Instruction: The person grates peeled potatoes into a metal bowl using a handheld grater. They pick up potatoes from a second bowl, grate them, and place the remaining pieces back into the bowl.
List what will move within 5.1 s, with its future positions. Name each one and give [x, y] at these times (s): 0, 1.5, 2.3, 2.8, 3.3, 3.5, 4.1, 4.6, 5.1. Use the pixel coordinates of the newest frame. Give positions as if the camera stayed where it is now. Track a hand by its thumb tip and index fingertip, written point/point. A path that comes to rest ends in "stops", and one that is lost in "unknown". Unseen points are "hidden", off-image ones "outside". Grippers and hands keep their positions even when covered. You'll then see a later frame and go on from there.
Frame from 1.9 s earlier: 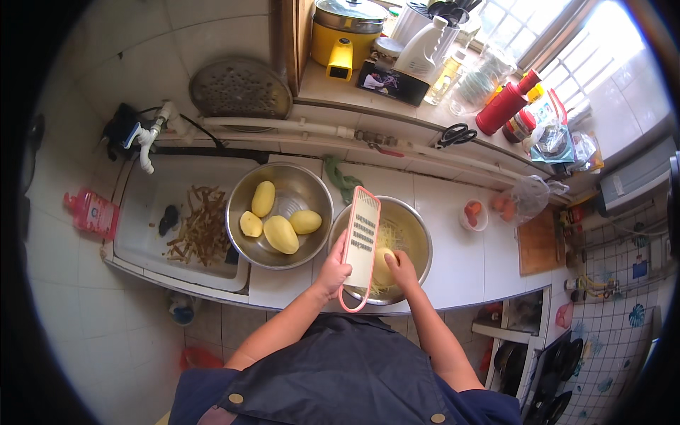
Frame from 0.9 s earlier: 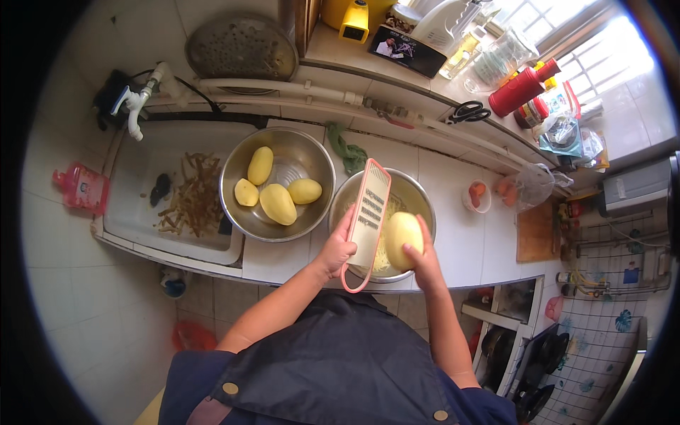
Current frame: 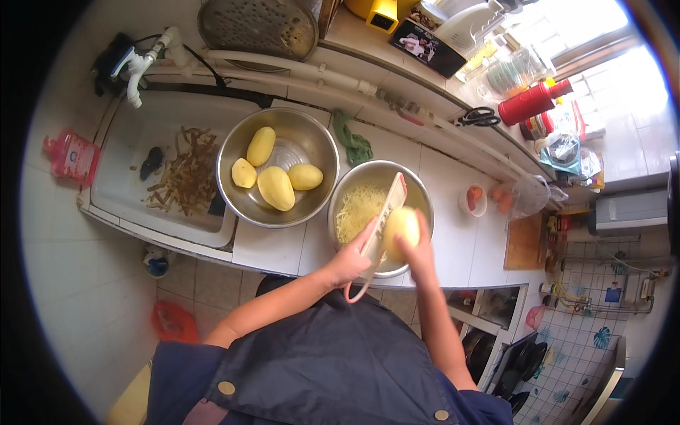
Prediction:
cream grater with pink rim: [382, 228] [379, 232] [383, 223] [383, 226] [380, 217] [394, 238] [391, 217] [388, 216] [390, 233]
large peeled potato: [401, 233] [406, 237] [391, 246] [397, 233] [391, 239] [422, 194] [409, 234] [394, 254] [416, 192]
left hand: [369, 261]/[379, 219] [369, 261]/[376, 220] [373, 258]/[375, 215] [374, 261]/[380, 215] [375, 250]/[374, 206] [386, 267]/[391, 224] [382, 249]/[381, 208] [383, 253]/[381, 210] [381, 263]/[383, 219]
right hand: [398, 235]/[416, 210] [403, 241]/[417, 216] [385, 257]/[412, 231] [393, 236]/[411, 215] [389, 245]/[406, 220] [419, 190]/[434, 178] [407, 240]/[418, 218] [391, 261]/[404, 234] [416, 187]/[423, 177]

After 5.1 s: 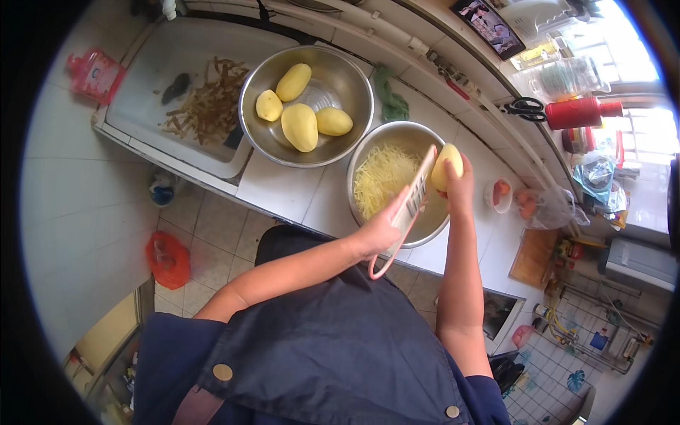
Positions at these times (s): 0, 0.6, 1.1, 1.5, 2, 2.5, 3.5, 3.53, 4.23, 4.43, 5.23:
cream grater with pink rim: [411, 203] [406, 179] [410, 209] [406, 191] [397, 190] [393, 211] [400, 188] [402, 189] [412, 207] [408, 188] [404, 186]
large peeled potato: [446, 168] [409, 227] [451, 169] [419, 195] [412, 193] [416, 177] [406, 223] [406, 224] [449, 185] [406, 226] [402, 225]
left hand: [394, 232]/[407, 186] [389, 217]/[399, 169] [394, 235]/[408, 190] [389, 222]/[401, 175] [383, 221]/[393, 175] [387, 236]/[395, 192] [383, 226]/[394, 180] [383, 226]/[395, 180] [390, 237]/[409, 193] [388, 227]/[403, 183] [385, 225]/[400, 184]
right hand: [449, 162]/[457, 156] [406, 233]/[418, 208] [454, 165]/[462, 159] [418, 192]/[431, 177] [405, 200]/[428, 185] [412, 177]/[431, 176] [395, 233]/[426, 209] [396, 235]/[425, 210] [446, 187]/[458, 183] [414, 217]/[431, 204] [412, 212]/[425, 206]

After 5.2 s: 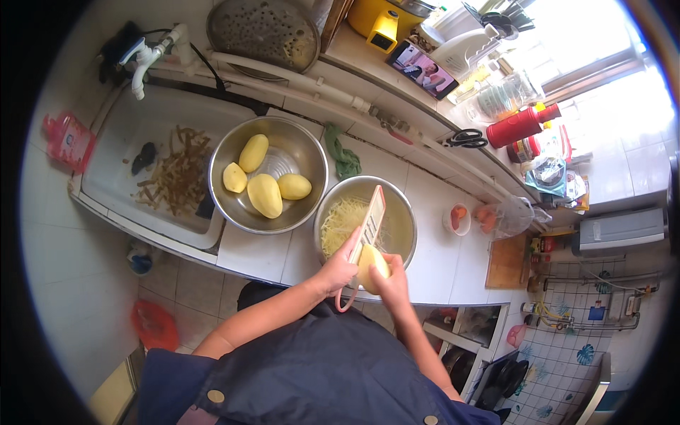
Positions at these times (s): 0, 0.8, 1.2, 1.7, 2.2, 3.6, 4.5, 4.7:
cream grater with pink rim: [368, 234] [369, 237] [369, 236] [370, 249] [375, 254] [368, 238] [357, 221] [356, 218]
large peeled potato: [372, 268] [372, 270] [372, 269] [387, 238] [404, 217] [374, 251] [387, 251] [364, 259]
left hand: [356, 272]/[364, 232] [358, 274]/[365, 236] [359, 273]/[364, 234] [358, 279]/[368, 241] [361, 280]/[369, 240] [357, 271]/[363, 232] [343, 253]/[351, 209] [338, 249]/[348, 203]
right hand: [379, 255]/[390, 247] [377, 257]/[386, 249] [377, 257]/[386, 250] [388, 233]/[396, 230] [403, 213]/[409, 214] [373, 243]/[385, 241] [403, 247]/[381, 241] [370, 249]/[354, 248]

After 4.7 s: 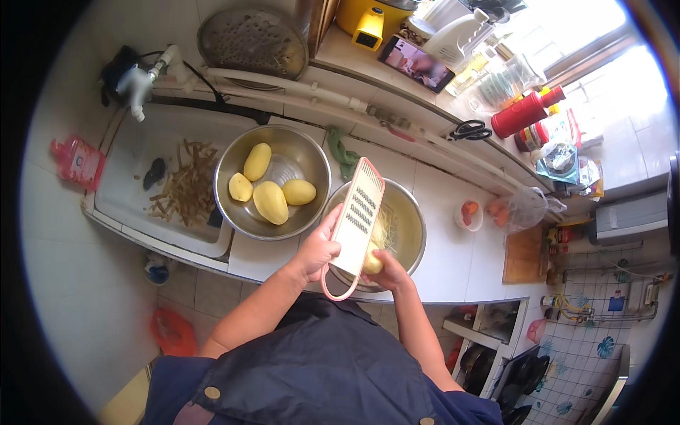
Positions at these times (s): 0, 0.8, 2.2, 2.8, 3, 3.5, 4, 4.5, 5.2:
cream grater with pink rim: [357, 220] [369, 236] [378, 236] [380, 246] [377, 240] [371, 231] stops
large peeled potato: [372, 260] [393, 250] [414, 196] [398, 211] [399, 212] [377, 257] [380, 254] [384, 246] [411, 224]
left hand: [340, 252]/[349, 205] [355, 269]/[360, 223] [365, 274]/[373, 229] [369, 278]/[372, 231] [365, 276]/[372, 228] [361, 272]/[364, 226] [361, 268]/[361, 222] [363, 265]/[363, 223] [355, 266]/[360, 222]
right hand: [377, 250]/[361, 250] [393, 251]/[395, 240] [417, 193]/[423, 193] [391, 210]/[406, 206] [410, 206]/[406, 206] [373, 254]/[391, 243] [380, 247]/[397, 235] [380, 240]/[398, 230] [416, 215]/[414, 217]

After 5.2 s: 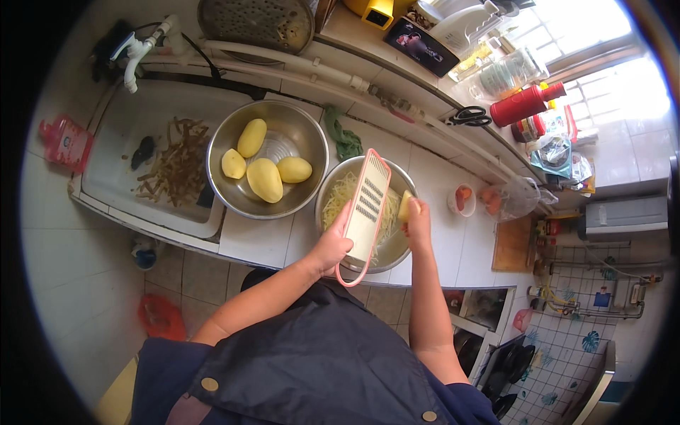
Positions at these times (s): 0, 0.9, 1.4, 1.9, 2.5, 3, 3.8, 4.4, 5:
cream grater with pink rim: [365, 210] [356, 206] [355, 207] [365, 211] [368, 213] [378, 226] [381, 228] [370, 212] [376, 235]
large peeled potato: [407, 207] [389, 219] [396, 225] [404, 232] [391, 233] [412, 184] [413, 190] [375, 235] [403, 203]
left hand: [352, 247]/[358, 202] [343, 244]/[348, 198] [342, 243]/[346, 199] [349, 245]/[357, 199] [354, 248]/[360, 202] [359, 260]/[368, 215] [364, 259]/[375, 218] [356, 252]/[363, 212] [360, 266]/[370, 227]
right hand: [413, 198]/[410, 200] [390, 215]/[398, 208] [382, 227]/[394, 204] [430, 224]/[397, 214] [397, 229]/[396, 218] [404, 184]/[423, 178] [409, 188]/[424, 186] [381, 221]/[399, 214] [394, 200]/[411, 198]

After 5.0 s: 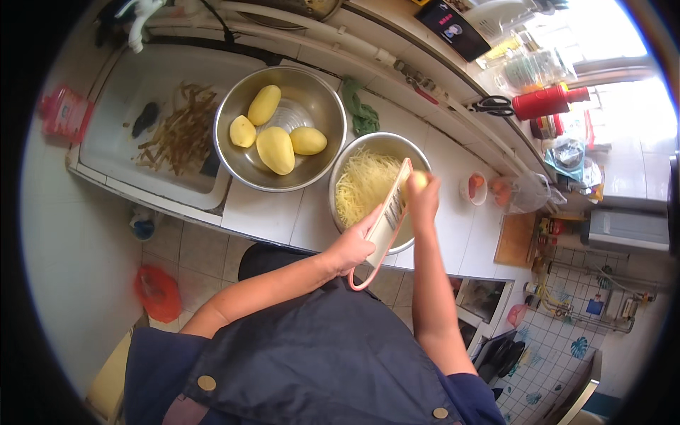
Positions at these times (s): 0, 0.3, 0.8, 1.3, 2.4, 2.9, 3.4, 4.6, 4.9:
cream grater with pink rim: [389, 216] [385, 205] [390, 229] [386, 205] [388, 217] [387, 212] [383, 196] [386, 215] [370, 189]
large peeled potato: [416, 184] [394, 208] [424, 179] [399, 213] [417, 182] [407, 180] [382, 226] [414, 171] [432, 192]
left hand: [371, 247]/[383, 207] [370, 239]/[378, 199] [373, 253]/[387, 212] [371, 240]/[375, 197] [372, 244]/[381, 204] [373, 245]/[380, 206] [371, 238]/[375, 197] [371, 245]/[381, 205] [333, 222]/[354, 179]
right hand: [409, 180]/[425, 179] [388, 202]/[408, 195] [419, 178]/[432, 177] [407, 210]/[410, 201] [413, 184]/[422, 186] [412, 175]/[419, 178] [386, 220]/[399, 214] [414, 165]/[417, 168] [442, 187]/[428, 185]

